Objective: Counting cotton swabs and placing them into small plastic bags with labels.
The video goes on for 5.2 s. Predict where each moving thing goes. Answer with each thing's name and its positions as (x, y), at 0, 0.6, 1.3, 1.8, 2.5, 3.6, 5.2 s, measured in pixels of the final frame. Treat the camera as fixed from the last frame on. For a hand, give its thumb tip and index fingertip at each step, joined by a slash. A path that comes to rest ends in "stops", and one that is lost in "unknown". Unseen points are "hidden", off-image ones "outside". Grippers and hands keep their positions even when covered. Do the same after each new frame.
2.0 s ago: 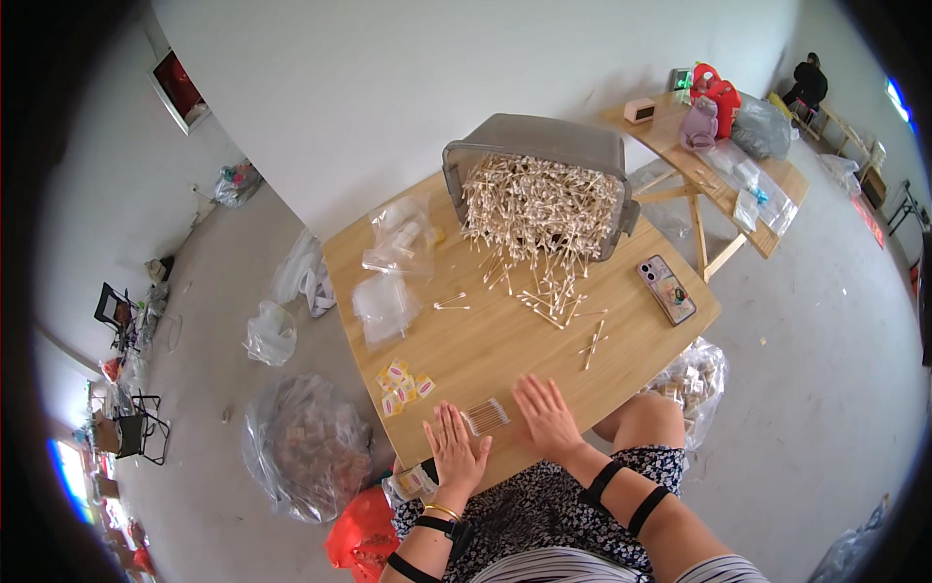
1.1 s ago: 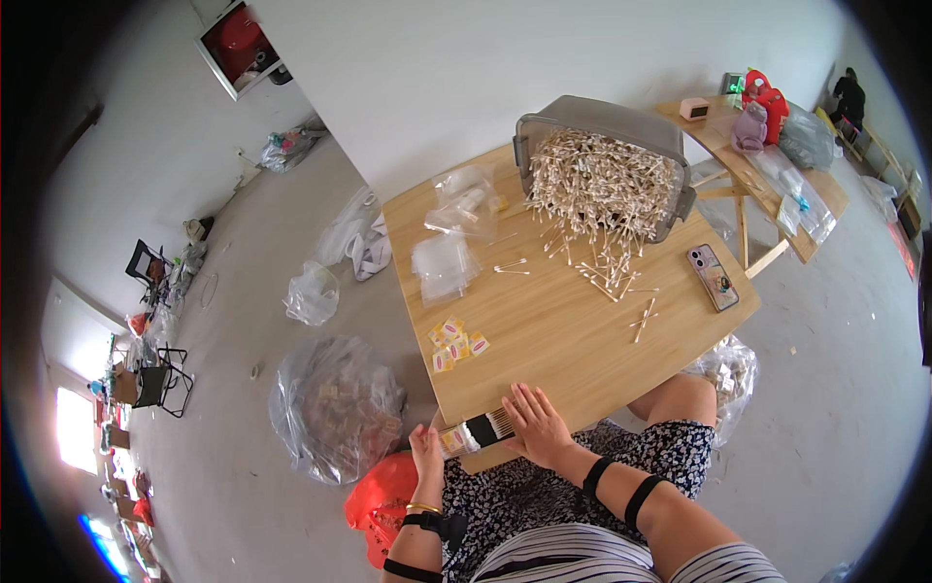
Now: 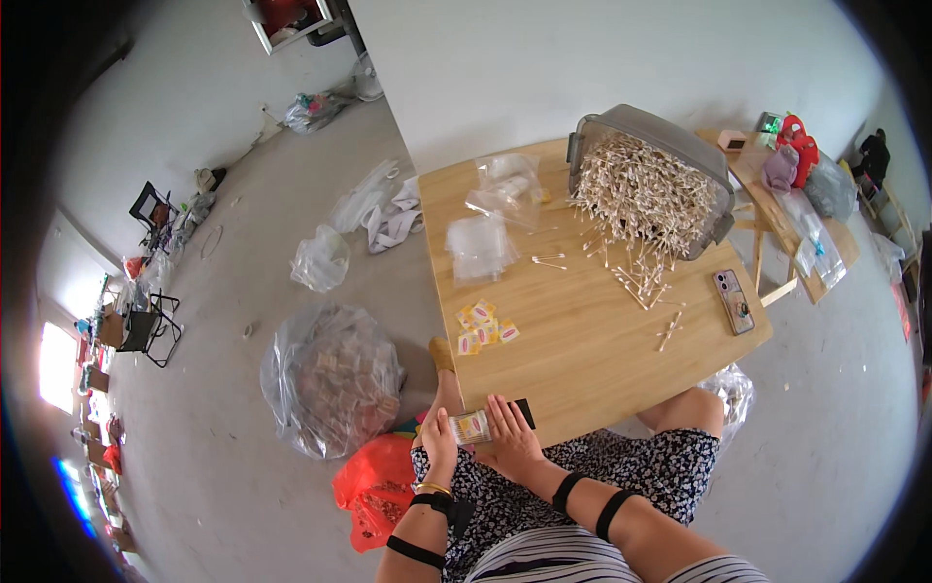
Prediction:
small clear plastic bag with yellow label: (467, 429) (475, 424) (467, 425) (426, 432) (470, 449) (552, 505) (558, 495)
left hand: (444, 408)/(446, 419) (468, 418)/(465, 417) (471, 417)/(470, 415) (424, 424)/(428, 421) (493, 435)/(475, 435) (561, 478)/(562, 456) (532, 451)/(532, 439)
right hand: (483, 454)/(495, 403) (494, 428)/(489, 408) (496, 422)/(491, 422) (447, 436)/(445, 431) (480, 437)/(482, 428) (570, 474)/(576, 465) (569, 437)/(562, 426)

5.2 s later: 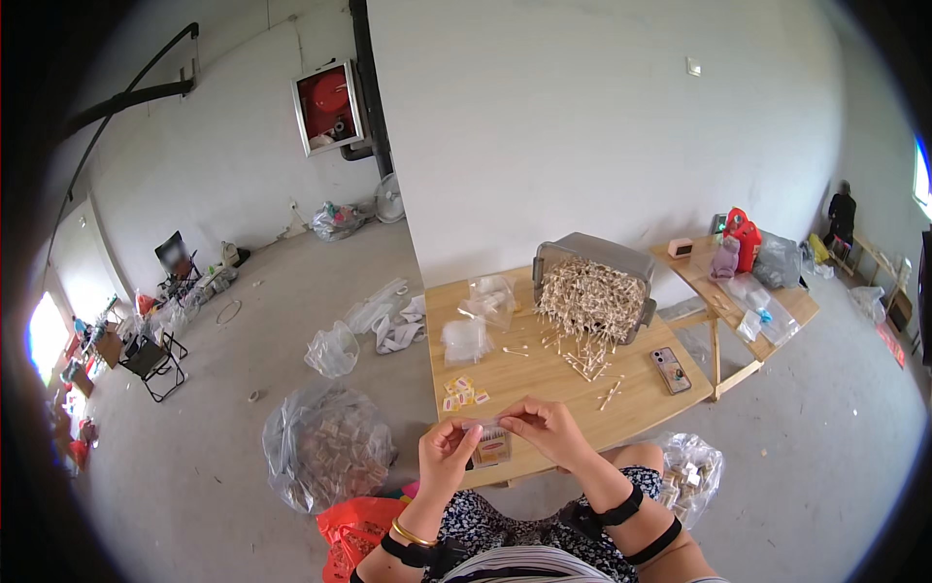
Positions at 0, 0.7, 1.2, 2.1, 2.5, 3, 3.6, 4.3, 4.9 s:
small clear plastic bag with yellow label: (491, 443) (502, 452) (506, 463) (513, 471) (515, 462) (527, 420) (585, 446) (627, 446) (633, 456)
left hand: (478, 430)/(479, 423) (500, 442)/(496, 436) (500, 452)/(492, 454) (510, 464)/(503, 463) (512, 460)/(511, 452) (517, 428)/(519, 424) (579, 477)/(578, 448) outside outside
right hand: (503, 422)/(500, 419) (509, 439)/(508, 434) (515, 449)/(518, 448) (513, 465)/(521, 469) (516, 457)/(521, 453) (550, 428)/(551, 427) (590, 451)/(581, 437) (623, 462)/(623, 444) (628, 460)/(628, 446)

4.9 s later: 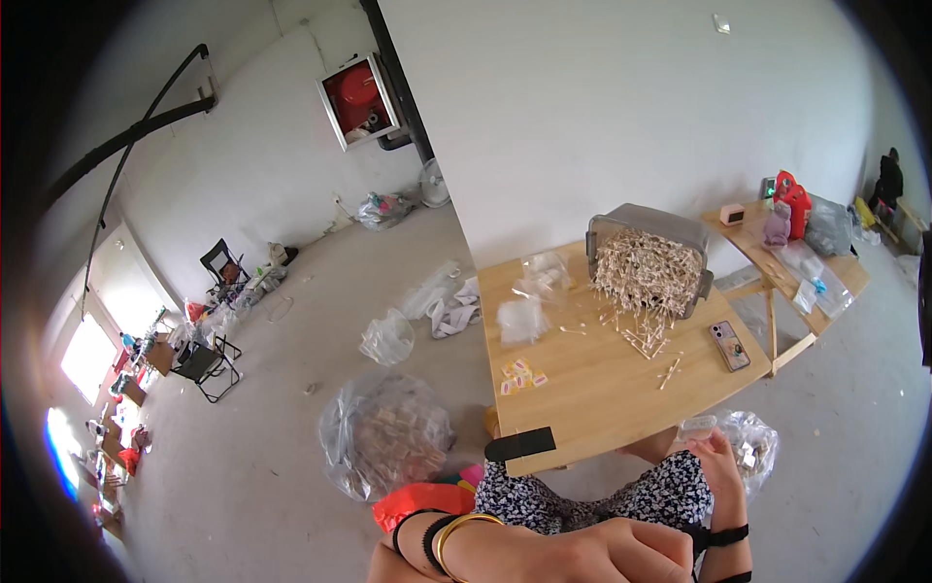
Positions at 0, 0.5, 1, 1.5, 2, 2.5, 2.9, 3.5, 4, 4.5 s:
small clear plastic bag with yellow label: (695, 439) (766, 431) hidden hidden hidden hidden hidden hidden hidden hidden
small empty clear plastic bag: hidden hidden hidden hidden hidden (523, 323) (527, 330) (557, 406) (565, 402) (557, 433)
right hand: (690, 444)/(690, 428) (757, 451)/(754, 448) (750, 483)/(763, 484) (733, 436)/(729, 436) (603, 403)/(605, 394) (591, 418)/(593, 398) (589, 418)/(592, 398) (569, 409)/(568, 406) (552, 431)/(562, 428) (554, 426)/(561, 426)

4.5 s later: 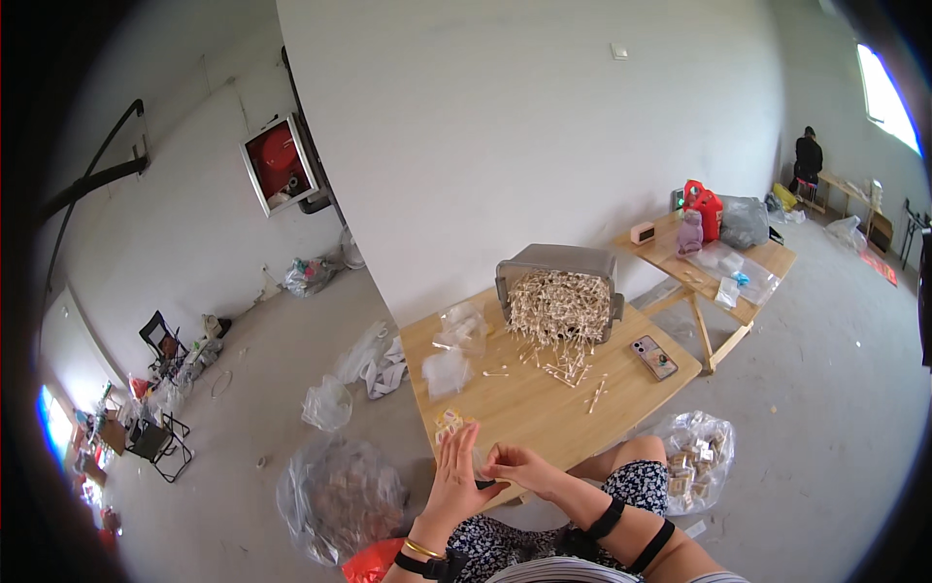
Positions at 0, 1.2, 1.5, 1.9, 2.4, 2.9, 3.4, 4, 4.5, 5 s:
small empty clear plastic bag: (485, 474) (465, 483) (457, 487) (433, 507) (439, 510) (453, 495) (445, 494) stops
left hand: (505, 474)/(478, 428) (490, 498)/(466, 465) (481, 498)/(457, 473) (447, 517)/(430, 495) (454, 521)/(435, 498) (472, 508)/(458, 484) (413, 453)/(408, 436) outside/(353, 556) outside (364, 582)/outside
right hand: (483, 467)/(490, 467) (470, 478)/(476, 481) (469, 482)/(477, 486) (517, 472)/(516, 485) (532, 475)/(531, 487) (532, 482)/(531, 494) (602, 455)/(604, 454) (703, 476)/(708, 476) (709, 515)/(711, 518) (707, 520)/(708, 523)

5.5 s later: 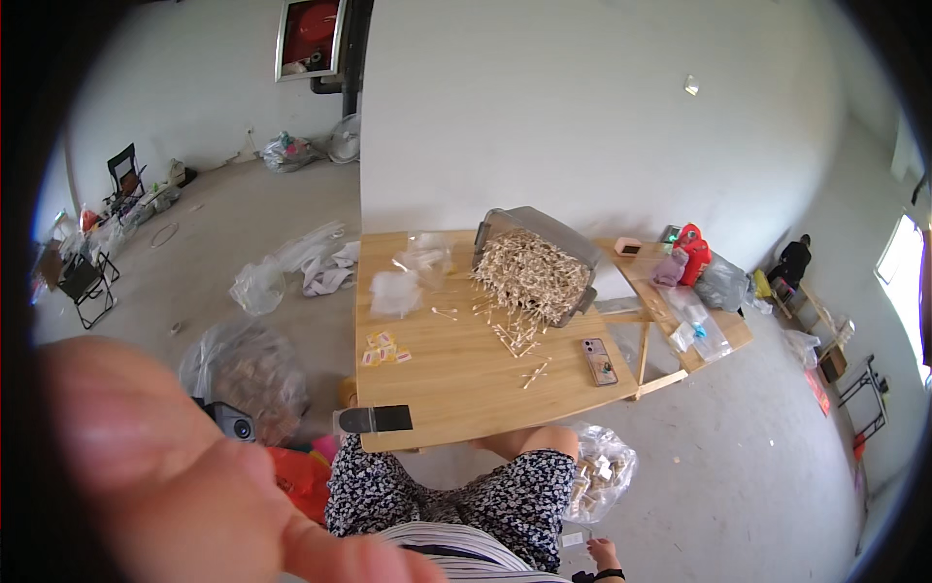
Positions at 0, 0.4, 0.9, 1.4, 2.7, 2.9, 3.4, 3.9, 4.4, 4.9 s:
loose bunch of cotton swabs: (517, 340) (517, 340) (517, 340) (517, 340) (514, 354) (502, 364) (465, 403) (466, 394) (466, 396) (474, 399)
left hand: (317, 475)/(268, 468) (375, 415)/(368, 384) (443, 392)/(465, 351) (478, 396)/(484, 364) (501, 368)/(504, 356) (486, 380)/(491, 372) (448, 420)/(453, 407) (459, 418)/(452, 373) (466, 415)/(463, 375) (460, 418)/(450, 377)
right hand: (587, 540)/(586, 543) (583, 542)/(583, 545) (574, 506)/(578, 508) (536, 399)/(536, 381) (514, 353)/(521, 347) (504, 370)/(508, 364) (471, 402)/(471, 394) (481, 390)/(474, 373) (480, 392)/(476, 382) (513, 410)/(516, 393)

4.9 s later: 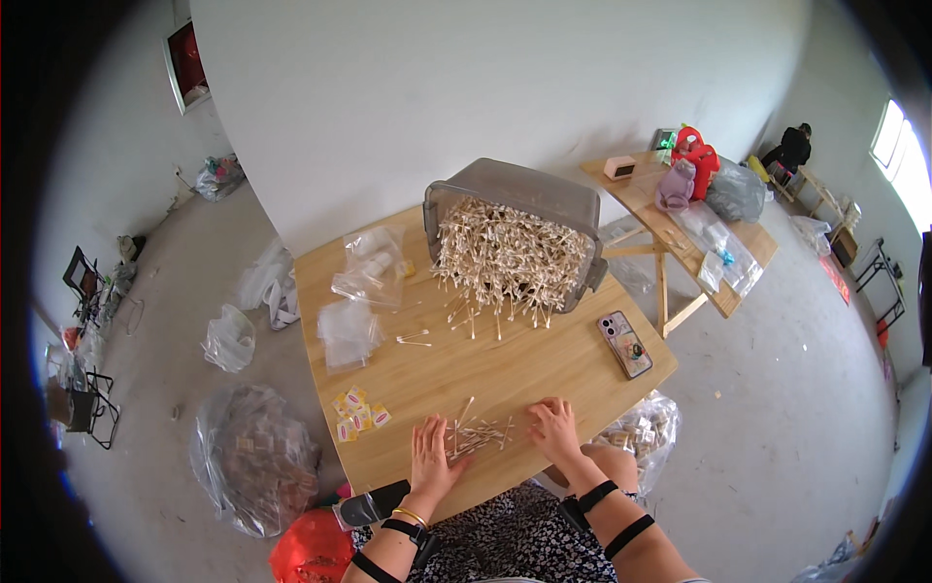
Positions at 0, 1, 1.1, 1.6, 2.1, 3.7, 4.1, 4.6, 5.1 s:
loose bunch of cotton swabs: (479, 436) (479, 428) (481, 427) (477, 434) (460, 439) (443, 445) stops
single cotton swab: hidden hidden hidden hidden hidden (417, 464) (405, 461) (399, 446) (390, 451)
left hand: (470, 458)/(444, 418) (465, 444)/(461, 419) (464, 446)/(466, 420) (462, 448)/(464, 431) (463, 457)/(437, 420) (423, 473)/(412, 469) (398, 471)/(390, 471) (389, 455)/(381, 453) (381, 460)/(374, 461)
right hand: (531, 430)/(529, 409) (498, 437)/(500, 416) (493, 439)/(495, 414) (535, 410)/(535, 407) (484, 418)/(476, 410) (502, 422)/(505, 411) stops

